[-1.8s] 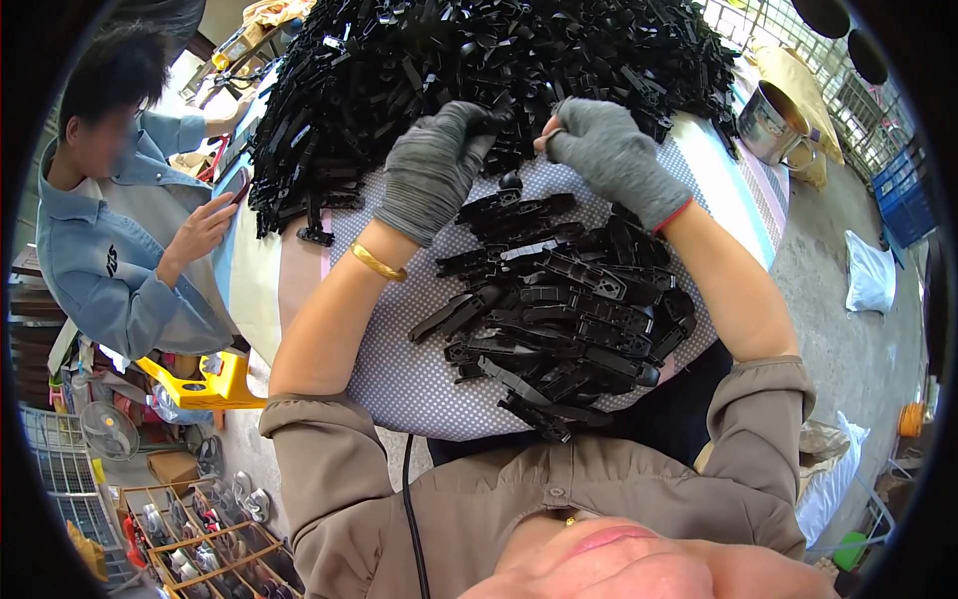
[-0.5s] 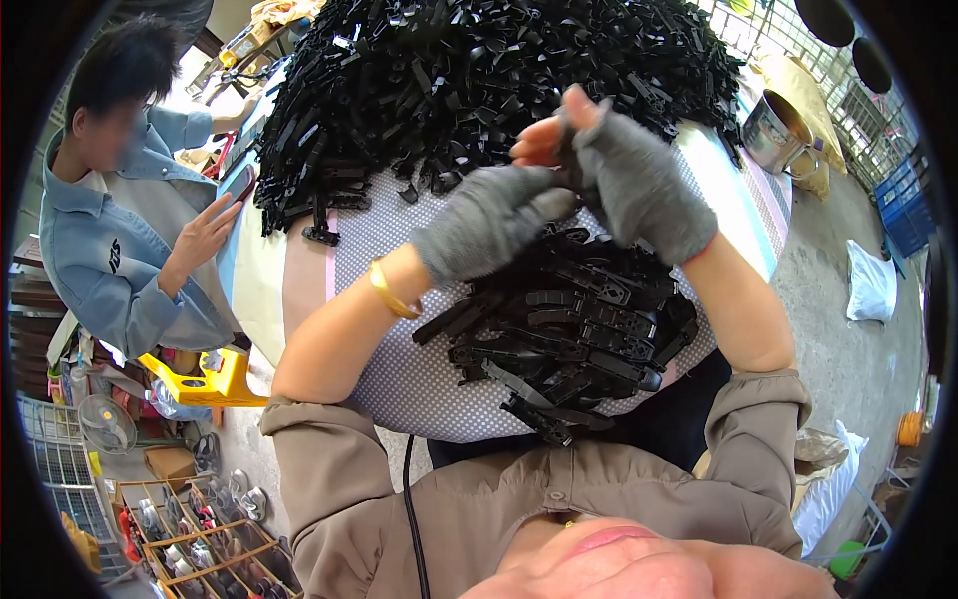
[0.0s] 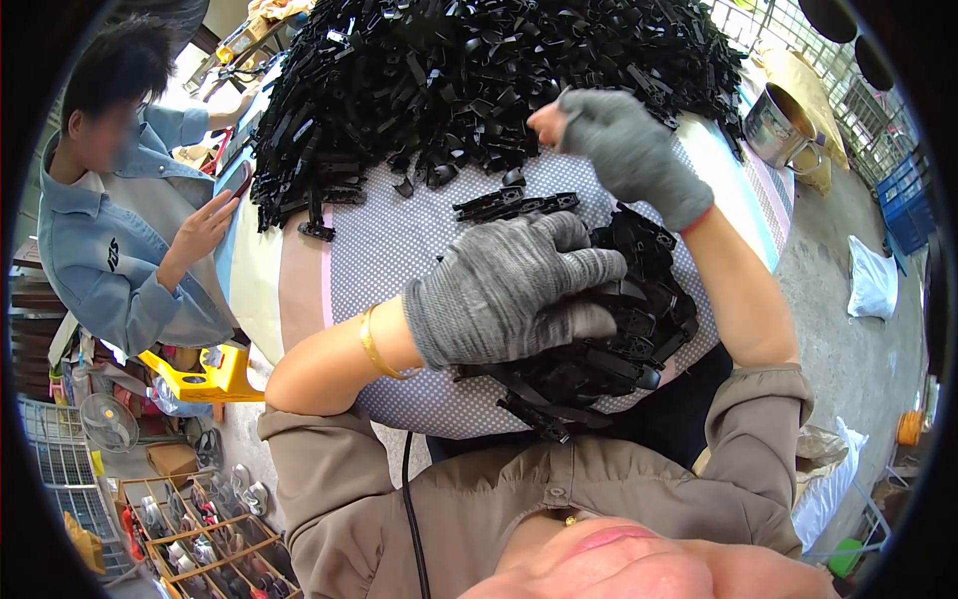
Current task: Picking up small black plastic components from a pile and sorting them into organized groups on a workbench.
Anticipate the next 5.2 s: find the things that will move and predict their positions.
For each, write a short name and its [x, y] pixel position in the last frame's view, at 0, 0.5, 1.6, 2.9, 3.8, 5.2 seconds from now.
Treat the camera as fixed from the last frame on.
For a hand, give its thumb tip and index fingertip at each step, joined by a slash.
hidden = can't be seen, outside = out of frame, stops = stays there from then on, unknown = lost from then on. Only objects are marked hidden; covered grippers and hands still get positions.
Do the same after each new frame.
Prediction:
black plastic strip part: hidden hidden hidden hidden [456, 93] [540, 152]
left hand: [595, 302]/[605, 256] [451, 141]/[435, 129] [521, 160]/[530, 143] [602, 286]/[601, 248] [456, 109]/[438, 99] [522, 164]/[525, 160]
right hand: [551, 123]/[534, 134] [539, 183]/[544, 162] [565, 118]/[553, 119] [562, 117]/[560, 115] [574, 150]/[566, 124] [567, 119]/[556, 132]

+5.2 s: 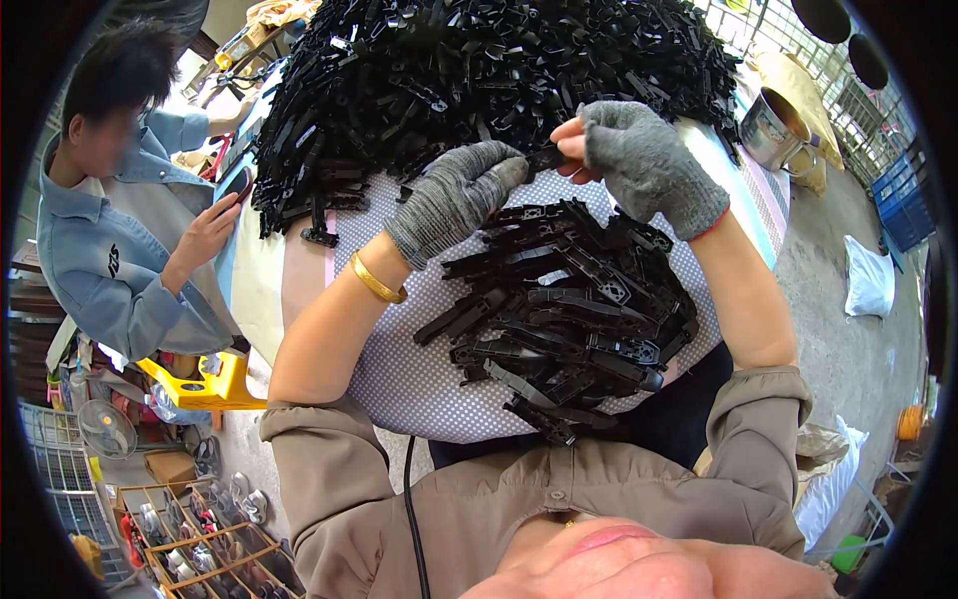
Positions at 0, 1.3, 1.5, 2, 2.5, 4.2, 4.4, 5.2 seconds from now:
black plastic strip part: hidden [434, 113] [490, 120] [541, 149] [541, 149] hidden hidden hidden
left hand: [522, 171]/[524, 167] [434, 122]/[426, 96] [493, 150]/[484, 130] [522, 165]/[536, 150] [520, 163]/[529, 154] [440, 128]/[426, 105] [441, 138]/[427, 110] [437, 101]/[448, 88]
right hand: [566, 127]/[554, 139] [550, 135]/[567, 127] [560, 137]/[569, 128] [554, 135]/[542, 131] [564, 135]/[551, 135] [561, 158]/[573, 143] [566, 165]/[570, 152] [572, 155]/[568, 133]

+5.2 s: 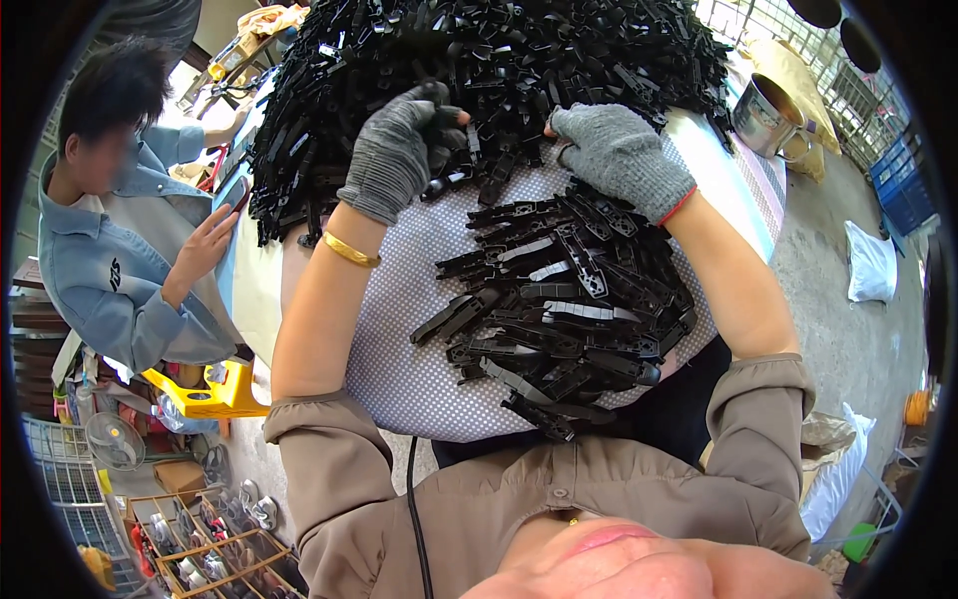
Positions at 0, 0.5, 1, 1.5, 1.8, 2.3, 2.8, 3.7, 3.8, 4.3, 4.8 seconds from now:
black plastic strip part: [440, 132] [538, 151] [535, 149] [561, 166] [578, 202] [598, 229] [598, 229] hidden hidden hidden hidden
black plastic strip part: hidden hidden hidden hidden hidden hidden [445, 112] [543, 134] [536, 135] [532, 141] [567, 194]
left hand: [425, 104]/[436, 90] [522, 169]/[530, 156] [517, 164]/[521, 157] [544, 182]/[548, 182] [577, 222]/[576, 209] [492, 144]/[476, 137] [449, 128]/[436, 100] [531, 161]/[532, 141] [524, 158]/[529, 142] [515, 155]/[523, 145] [569, 215]/[572, 186]
right hand: [563, 151]/[558, 129] [546, 133]/[533, 137] [550, 124]/[540, 132] [565, 91]/[537, 140] [556, 117]/[502, 154] [537, 145]/[535, 132] [545, 135]/[545, 123] [553, 127]/[542, 112] [554, 115]/[541, 112] [551, 115]/[544, 123] [542, 113]/[504, 164]

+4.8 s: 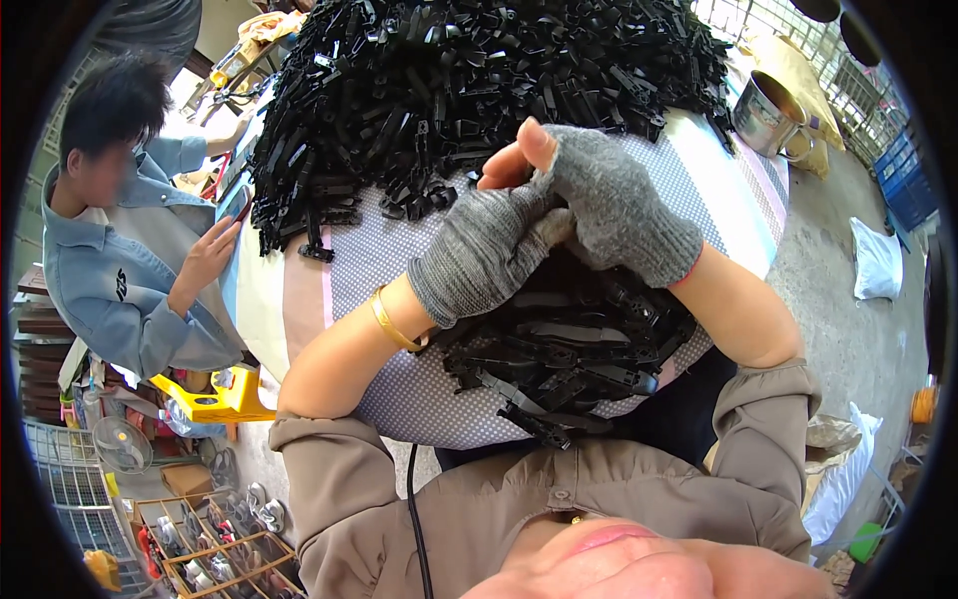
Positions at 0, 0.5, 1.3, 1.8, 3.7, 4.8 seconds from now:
left hand: [565, 223]/[568, 193] [542, 228]/[553, 202] [504, 155]/[504, 131] [489, 162]/[484, 147] [547, 196]/[552, 189] [502, 196]/[492, 169]
right hand: [532, 123]/[499, 172] [586, 144]/[601, 131] [559, 145]/[566, 138] [566, 107]/[573, 96] [551, 153]/[516, 121] [596, 136]/[598, 119]

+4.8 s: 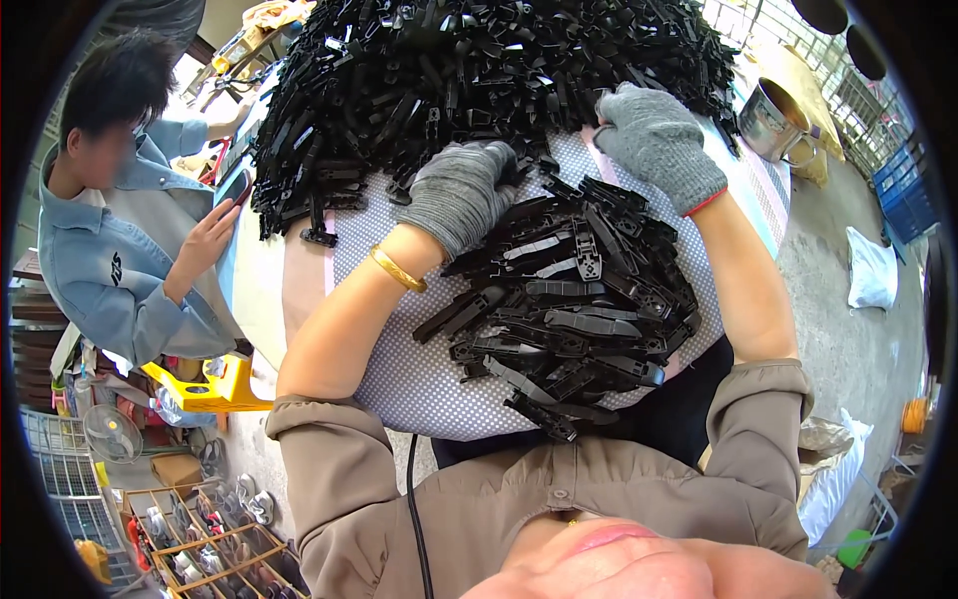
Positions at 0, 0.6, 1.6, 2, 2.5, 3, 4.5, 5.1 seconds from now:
black plastic strip part: [516, 168] [535, 118] hidden hidden hidden hidden hidden hidden
black plastic strip part: hidden hidden hidden hidden [531, 151] [547, 120] [592, 172] hidden
left hand: [509, 188]/[498, 161] [514, 137]/[502, 117] [460, 151]/[463, 140] [488, 156]/[490, 126] [503, 169]/[517, 147] [518, 127]/[521, 99] [569, 180]/[570, 192] [489, 140]/[485, 128]
right hand: [603, 133]/[606, 116] [564, 114]/[549, 115] [581, 105]/[582, 110] [569, 116]/[580, 123] [567, 120]/[575, 120] [572, 103]/[558, 110] [620, 47]/[559, 93] [566, 161]/[568, 150]

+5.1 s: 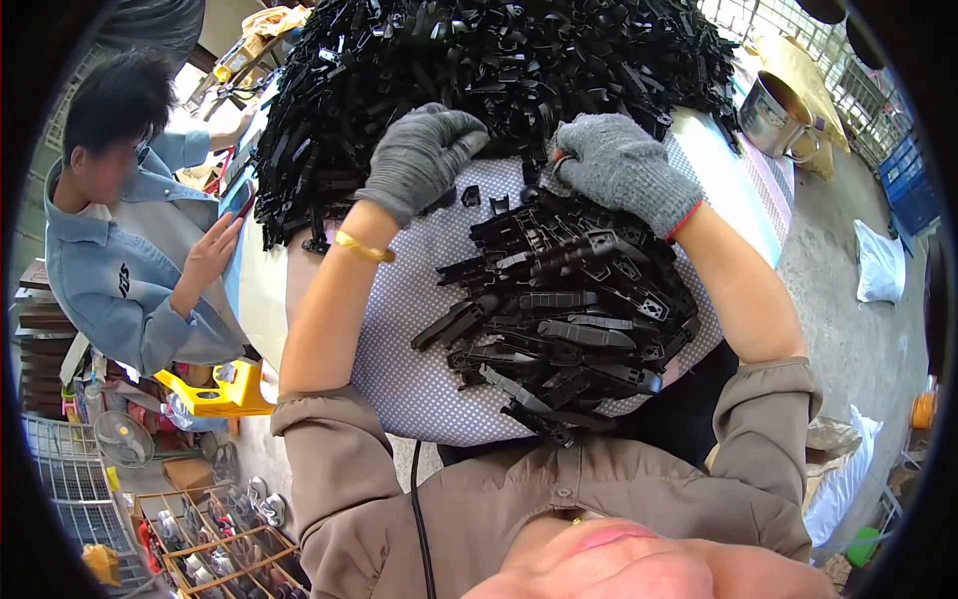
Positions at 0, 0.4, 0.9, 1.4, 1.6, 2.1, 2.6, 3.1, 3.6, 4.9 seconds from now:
black plastic strip part: hidden hidden [497, 122] [544, 132] [544, 132] [575, 164] hidden hidden hidden hidden
black plastic strip part: hidden hidden hidden hidden hidden hidden hidden [496, 141] [532, 133] [541, 139]
left hand: [484, 147]/[480, 134] [493, 169]/[489, 145] [496, 139]/[493, 117] [530, 146]/[533, 140] [528, 146]/[534, 144] [577, 190]/[581, 176] [589, 316]/[609, 279] [482, 156]/[479, 136] [513, 147]/[519, 134] [524, 147]/[523, 139]
right hand: [562, 165]/[565, 153] [573, 169]/[574, 157] [566, 121]/[563, 130] [565, 117]/[564, 130] [562, 124]/[561, 134] [560, 87]/[515, 150] [559, 120]/[558, 125] [549, 165]/[550, 148] [562, 130]/[544, 128] [557, 120]/[549, 124]

